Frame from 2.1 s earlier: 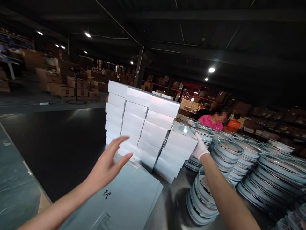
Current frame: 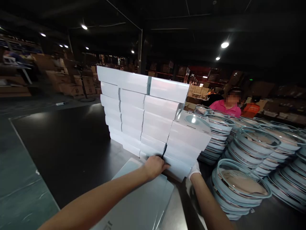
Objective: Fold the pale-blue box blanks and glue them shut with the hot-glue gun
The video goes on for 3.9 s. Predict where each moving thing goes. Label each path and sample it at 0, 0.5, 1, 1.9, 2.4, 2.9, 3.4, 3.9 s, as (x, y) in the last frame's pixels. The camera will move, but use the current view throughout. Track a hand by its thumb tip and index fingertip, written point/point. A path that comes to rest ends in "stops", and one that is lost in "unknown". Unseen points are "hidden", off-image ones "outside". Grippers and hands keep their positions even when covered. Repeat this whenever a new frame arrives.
pale-blue cardboard box: (136, 204) (136, 204) (136, 204) (154, 229) outside outside outside outside
stack of flat pale-blue box blanks: (139, 208) (139, 208) (139, 208) (139, 208) outside hidden hidden hidden
short stack of closed pale-blue boxes: (186, 147) (179, 143) (173, 140) hidden hidden hidden hidden hidden
left hand: (167, 167)/(167, 162) (153, 193)/(159, 173) (139, 182)/(142, 169) (144, 207)/(135, 179) unknown

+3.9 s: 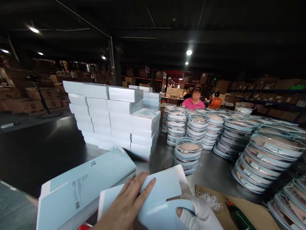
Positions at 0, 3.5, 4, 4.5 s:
pale-blue cardboard box: (153, 201) (160, 189) (154, 192) (147, 195)
green hot-glue gun: (240, 217) hidden (226, 208) (220, 207)
left hand: (144, 224)/(155, 181) (154, 202)/(156, 178) (142, 192)/(145, 174) (129, 202)/(137, 182)

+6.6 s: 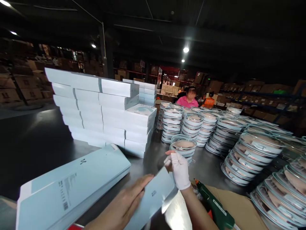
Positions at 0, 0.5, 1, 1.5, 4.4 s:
pale-blue cardboard box: (153, 199) (130, 182) (167, 192) (161, 211) (151, 191)
round clear case with blue trim: (184, 144) (182, 144) (187, 143) (164, 187) hidden
left hand: (146, 200)/(152, 178) (117, 169)/(128, 161) (155, 192)/(164, 172) (141, 216)/(149, 174) (139, 201)/(147, 181)
right hand: (170, 151)/(164, 154) (176, 147)/(178, 146) (197, 138)/(195, 136) (190, 186)/(189, 177) (196, 197)/(202, 178)

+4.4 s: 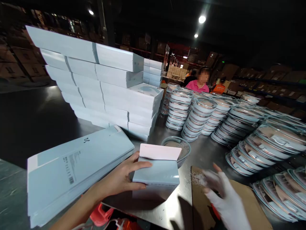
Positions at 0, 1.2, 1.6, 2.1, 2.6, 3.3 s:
pale-blue cardboard box: (157, 176) hidden (145, 82) (149, 83) stops
pale-blue cardboard box: (79, 163) (79, 163) (79, 163) (82, 156) (118, 181) (157, 168)
left hand: (144, 185)/(152, 166) (128, 153)/(129, 134) (98, 143)/(102, 140) (90, 139)/(78, 136) unknown

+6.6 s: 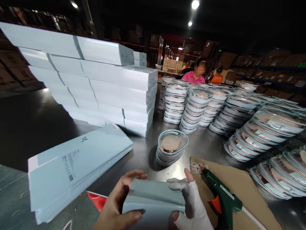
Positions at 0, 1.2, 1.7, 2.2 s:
pale-blue cardboard box: (154, 201) (131, 166) (170, 185) (159, 187)
round clear case with blue trim: (173, 142) (173, 142) (181, 148) (197, 159)
left hand: (141, 210)/(136, 188) (113, 164)/(119, 164) (152, 187)/(157, 172) (138, 201)/(148, 161)
right hand: (169, 203)/(170, 173) (171, 149)/(175, 137) unknown

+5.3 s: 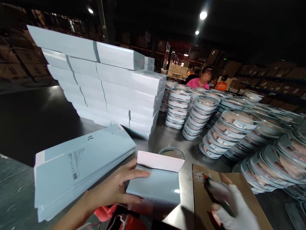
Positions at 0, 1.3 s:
pale-blue cardboard box: (155, 185) (184, 71)
green hot-glue gun: (220, 197) (209, 191)
left hand: (140, 201)/(151, 175) (112, 145)/(115, 141)
right hand: (211, 201)/(216, 180) (178, 104)/(199, 75)

